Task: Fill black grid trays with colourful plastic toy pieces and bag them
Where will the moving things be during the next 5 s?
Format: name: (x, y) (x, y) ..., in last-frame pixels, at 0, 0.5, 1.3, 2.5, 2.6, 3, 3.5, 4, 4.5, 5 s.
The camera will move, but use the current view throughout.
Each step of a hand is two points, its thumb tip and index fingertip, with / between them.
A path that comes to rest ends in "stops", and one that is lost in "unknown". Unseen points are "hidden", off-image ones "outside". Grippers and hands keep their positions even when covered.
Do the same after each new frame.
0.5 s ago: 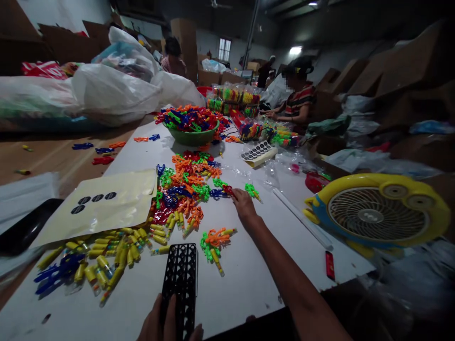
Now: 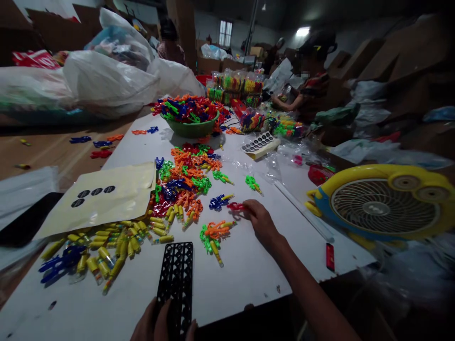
black grid tray: hidden (169, 295) (158, 302) hidden hidden (14, 334) (19, 337) stops
red toy with yellow tip: (237, 207) (251, 212) (279, 223) stops
blue toy with yellow tip: (219, 202) (220, 208) (254, 208) stops
orange toy with yellow tip: hidden hidden (193, 209) (236, 223) stops
orange plastic toy: hidden hidden hidden hidden hidden hidden (205, 210) (190, 235) (167, 272) (169, 272)
yellow plastic tip: hidden hidden hidden hidden hidden hidden hidden hidden (198, 232) (186, 282)
right hand: (249, 211)/(243, 205) (230, 212)/(225, 204) (186, 234)/(188, 215) (188, 207)/(184, 197) (176, 214)/(169, 203) (100, 282)/(95, 260) (207, 224)/(200, 213) (190, 259)/(178, 253) (192, 240)/(194, 241) (182, 296)/(188, 296)

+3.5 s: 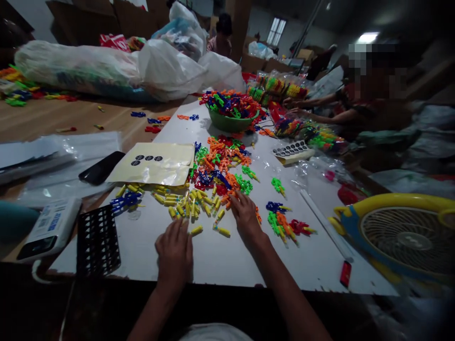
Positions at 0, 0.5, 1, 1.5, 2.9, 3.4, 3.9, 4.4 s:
orange plastic toy: (231, 197) (217, 213) (196, 235) (198, 235) hidden (265, 230) stops
yellow plastic tip: hidden hidden (224, 212) (210, 248) hidden (278, 232) stops
left hand: (188, 237)/(188, 223) (215, 234)/(215, 230) (200, 230)/(195, 225) (204, 233)/(199, 230) (218, 230)/(221, 224) (239, 226)/(241, 215) (222, 209)/(225, 200) (231, 203)/(231, 199)
right hand: (234, 207)/(229, 197) (221, 228)/(212, 221) (221, 216)/(222, 218) (211, 253)/(214, 256) (247, 212)/(244, 210) unknown

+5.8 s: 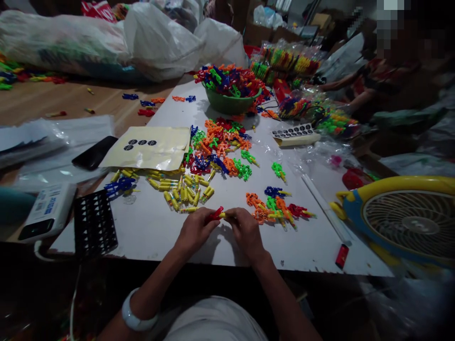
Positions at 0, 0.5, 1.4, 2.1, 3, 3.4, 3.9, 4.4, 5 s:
red plastic toy: (215, 215) (250, 214) stops
yellow plastic tip: (223, 215) (237, 215) (261, 214) stops
blue plastic toy: hidden hidden (194, 171) (201, 203) (249, 183) stops
yellow plastic tip: hidden hidden (207, 187) (211, 202) (259, 182) stops
orange plastic toy: hidden hidden hidden hidden (221, 163) (214, 171) (213, 203) (212, 202) (222, 207)
yellow plastic tip: hidden hidden hidden hidden hidden (232, 187) (224, 200) (221, 201) (230, 201)
left hand: (218, 221)/(219, 217) (217, 201)/(217, 193) (199, 174)/(199, 173) (206, 209)/(207, 208) (222, 173)/(226, 172) (217, 176)/(215, 176) (222, 205)/(220, 203) (219, 204)/(219, 204) (227, 213)/(227, 212)
right hand: (227, 218)/(224, 218) (254, 191)/(250, 190) (211, 195)/(206, 196) (217, 206)/(215, 202) (213, 193)/(206, 192) (229, 189)/(228, 185) (226, 202)/(228, 199) (222, 201)/(227, 202) (229, 198)/(231, 201)

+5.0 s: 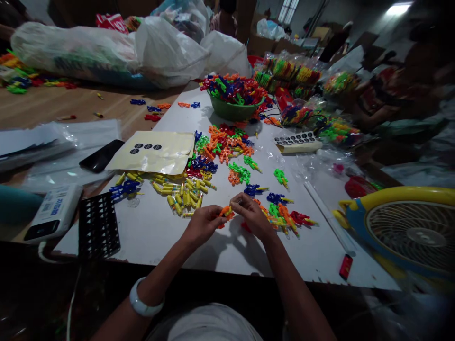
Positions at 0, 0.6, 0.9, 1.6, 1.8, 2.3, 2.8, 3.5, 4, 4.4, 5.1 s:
orange plastic toy: (226, 213) (253, 203) (253, 203) (253, 203) (253, 203) hidden hidden hidden hidden hidden hidden
blue plastic toy: (207, 166) (209, 165) (211, 161) (209, 205) (211, 206) (254, 200) (254, 200) (254, 200) hidden hidden hidden
yellow plastic tip: hidden hidden (223, 182) (220, 215) (221, 214) hidden hidden hidden hidden hidden hidden
blue plastic toy: hidden hidden hidden hidden hidden (194, 168) (197, 169) (202, 194) (227, 216) (239, 219) (239, 219)
yellow plastic tip: hidden hidden hidden hidden hidden hidden (200, 184) (212, 194) (237, 213) (242, 213) (252, 215)
green plastic toy: hidden hidden hidden hidden hidden hidden hidden (243, 174) (243, 174) (242, 173) (207, 179)
orange plastic toy: hidden hidden hidden (233, 178) (233, 178) (233, 178) (233, 178) (233, 178) (233, 178) (233, 178) (210, 191)
left hand: (231, 220)/(230, 219) (218, 170)/(215, 167) (216, 167)/(213, 165) (211, 201)/(205, 198) (213, 206)/(206, 202) (208, 181)/(209, 178) (199, 176)/(194, 167) (210, 197)/(209, 194) (223, 221)/(227, 217) (216, 203)/(219, 193) (206, 181)/(208, 179)
right hand: (232, 204)/(234, 208) (214, 188)/(210, 188) (226, 190)/(225, 186) (228, 220)/(222, 213) (225, 220)/(220, 212) (262, 205)/(259, 199) (200, 188)/(201, 184) (217, 198)/(214, 191) (238, 211)/(232, 212) (247, 177)/(243, 169) (251, 167)/(251, 163)

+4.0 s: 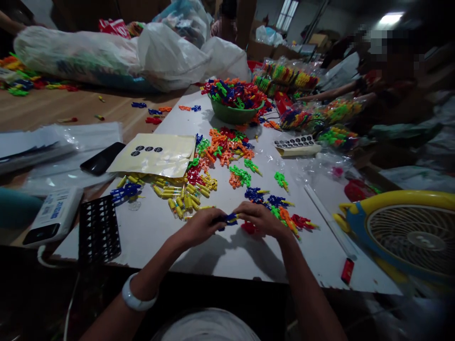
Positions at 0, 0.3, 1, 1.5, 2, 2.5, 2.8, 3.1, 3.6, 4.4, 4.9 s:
blue plastic toy: (228, 219) (240, 222) stops
yellow plastic tip: (238, 216) (243, 217) (253, 218) (253, 218) (253, 218) hidden hidden hidden hidden hidden hidden
green toy with yellow tip: (250, 166) (250, 166) (250, 163) (245, 200) (245, 200) (245, 200) hidden hidden hidden hidden hidden
green toy with yellow tip: (281, 180) (281, 180) (281, 180) (281, 180) (285, 199) stops
green plastic toy: (245, 177) (244, 176) (209, 182) (195, 184) (193, 195) (182, 205) (176, 210) (190, 213) (196, 215) (239, 204) (255, 208)
orange plastic toy: (235, 181) (235, 181) (212, 193) stops
left hand: (225, 225)/(229, 220) (217, 206)/(220, 196) (207, 184)/(209, 182) (195, 185)/(194, 186) (194, 197)/(190, 197) (185, 204)/(183, 203) (184, 209)/(182, 209) (197, 215)/(195, 214) (198, 222)/(200, 215) (194, 196)/(197, 192) (205, 189)/(199, 181)
right hand: (240, 215)/(234, 216) (249, 180)/(244, 172) (252, 170)/(252, 166) (269, 188)/(268, 188) (295, 198)/(289, 195) (211, 197)/(206, 193) (207, 210)/(206, 209) (204, 216)/(203, 215) (206, 215)/(205, 215) (246, 208)/(239, 202) (219, 209)/(213, 205)

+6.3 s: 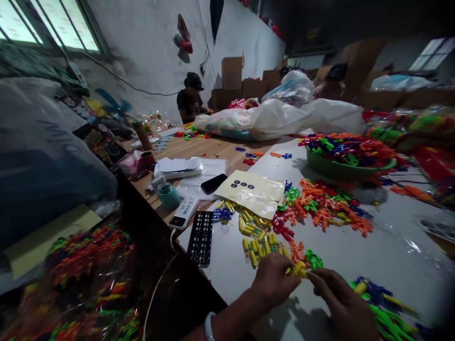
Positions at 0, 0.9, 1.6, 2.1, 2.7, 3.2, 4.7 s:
yellow plastic toy: (299, 270) outside outside hidden hidden hidden hidden
green plastic toy: (314, 260) (314, 260) (333, 269) (320, 259) (330, 281) (414, 321) (414, 321)
yellow plastic tips: hidden hidden (279, 292) (359, 290) (337, 290) (406, 316) (315, 266)
red plastic toy: (282, 225) (282, 225) (282, 225) (282, 225) (282, 225) (282, 225) (301, 257)
left hand: (301, 283)/(298, 284) (263, 242)/(274, 236) (327, 276)/(334, 261) (315, 263)/(313, 257) (316, 285)/(315, 280) (286, 242)/(296, 240) (310, 269)/(313, 266)
right hand: (310, 277)/(311, 275) (290, 259)/(278, 251) (282, 298)/(280, 291) (356, 294)/(357, 290) (334, 294)/(335, 296) (417, 335)/(390, 308) (323, 275)/(316, 268)

